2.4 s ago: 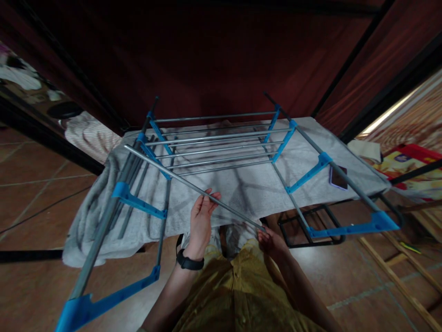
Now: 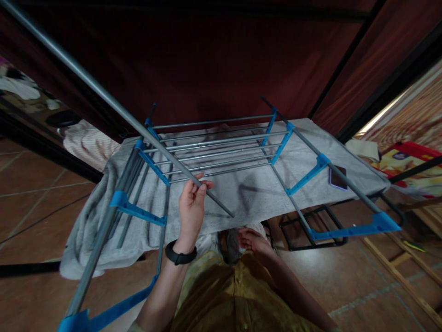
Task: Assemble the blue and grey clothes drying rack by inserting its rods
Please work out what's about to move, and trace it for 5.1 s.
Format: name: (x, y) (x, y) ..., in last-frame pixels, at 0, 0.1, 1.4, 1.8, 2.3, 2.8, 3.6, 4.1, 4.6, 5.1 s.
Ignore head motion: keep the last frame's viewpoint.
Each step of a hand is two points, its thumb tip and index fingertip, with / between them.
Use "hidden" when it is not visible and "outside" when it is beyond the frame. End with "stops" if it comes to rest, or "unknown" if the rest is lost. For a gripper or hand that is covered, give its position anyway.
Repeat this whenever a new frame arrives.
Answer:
grey metal rod: (166, 153) (156, 147) (274, 129) (292, 153) (302, 174) (303, 179) (307, 187) (310, 189) (306, 189) (293, 193)
left hand: (206, 185)/(203, 176) (203, 180)/(199, 172) (236, 199)/(237, 195) (242, 204)/(244, 197) (245, 210)/(248, 203) (241, 214)/(244, 204) (237, 216)/(239, 209) (229, 218)/(234, 212) (216, 215)/(222, 206) (206, 215)/(212, 201)
right hand: (241, 234)/(243, 233) (241, 234)/(244, 232) (268, 191)/(263, 187) (274, 189)/(275, 173) (274, 192)/(276, 182) (280, 193)/(281, 182) (319, 183)/(318, 168) (335, 182)/(335, 167) (342, 183)/(342, 169) (329, 187)/(328, 179)

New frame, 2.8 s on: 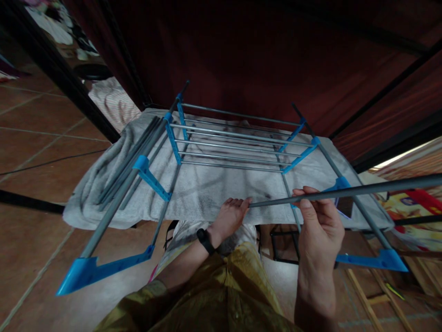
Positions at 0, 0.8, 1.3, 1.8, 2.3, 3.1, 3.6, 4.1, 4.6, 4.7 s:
grey metal rod: (325, 195) (326, 203) (328, 206) (323, 205) (307, 205) (277, 208) (275, 210) (277, 215) (264, 209) (263, 209)
left hand: (247, 211)/(251, 202) (240, 212)/(244, 206) (232, 212)/(236, 208) (220, 205)/(227, 198) (210, 203)/(218, 191) (206, 200)/(214, 191) (204, 200)/(211, 194) (201, 199)/(208, 194) (197, 202)/(205, 197) (198, 202)/(206, 197)
right hand: (305, 201)/(307, 191) (351, 201)/(350, 187) (367, 205)/(369, 191) (373, 208)/(377, 195) (351, 209)/(351, 202) (323, 216)/(321, 215) (322, 219)/(319, 220) (320, 224)/(315, 225) (306, 215)/(301, 218) (306, 215)/(302, 218)

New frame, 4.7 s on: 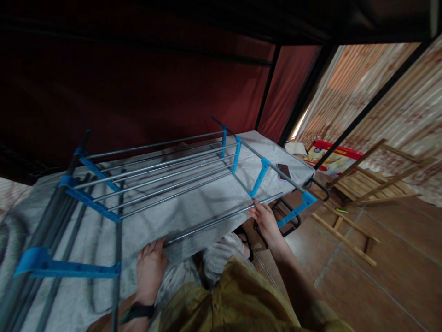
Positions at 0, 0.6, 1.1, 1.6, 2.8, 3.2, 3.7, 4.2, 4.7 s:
grey metal rod: (225, 217) (223, 217) (218, 220) (216, 225) (215, 227) (210, 225) stops
left hand: (159, 252)/(168, 240) (161, 247)/(166, 240) (157, 252)/(162, 244) (158, 255)/(165, 243) (159, 256)/(165, 244) (148, 258)/(149, 250) (146, 254)/(139, 255) (144, 257)/(139, 260) (139, 260)/(139, 262)

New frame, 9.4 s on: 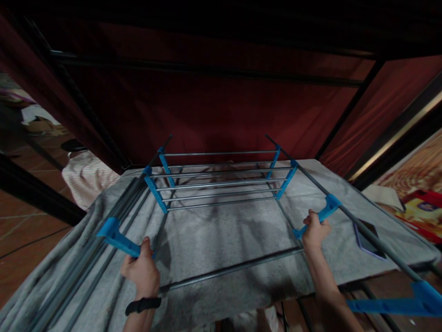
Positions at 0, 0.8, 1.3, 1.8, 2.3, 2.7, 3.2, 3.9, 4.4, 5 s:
grey metal rod: (235, 267) (235, 267) (231, 261) (235, 256) (230, 262) (225, 263) (229, 259) (236, 261) (239, 262) (239, 260)
left hand: (147, 238)/(148, 251) (151, 233)/(148, 241) (182, 278)/(183, 264) (181, 287)/(187, 278) (170, 291)/(177, 282) (164, 294)/(169, 283) unknown
right hand: (311, 212)/(310, 220) (309, 220)/(314, 215) (280, 260)/(271, 248) (289, 259)/(285, 250) (306, 261)/(319, 252) (297, 259)/(302, 261) (302, 256)/(302, 256) (297, 261)/(299, 260) (295, 261)/(298, 260) (294, 260)/(300, 266)

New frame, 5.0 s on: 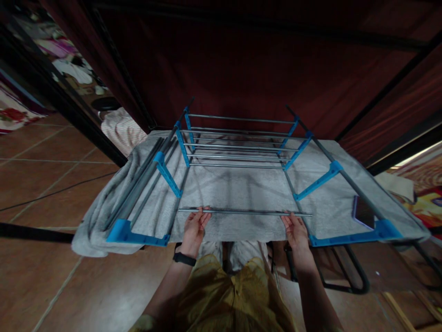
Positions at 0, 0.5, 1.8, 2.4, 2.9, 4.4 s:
left hand: (202, 210)/(201, 210) (201, 211)/(199, 214) (193, 211)/(187, 210) (196, 217)/(199, 209) (196, 218)/(200, 212) (200, 219)/(205, 212)
right hand: (291, 214)/(295, 219) (290, 214)/(294, 219) (277, 212)/(279, 215) stops

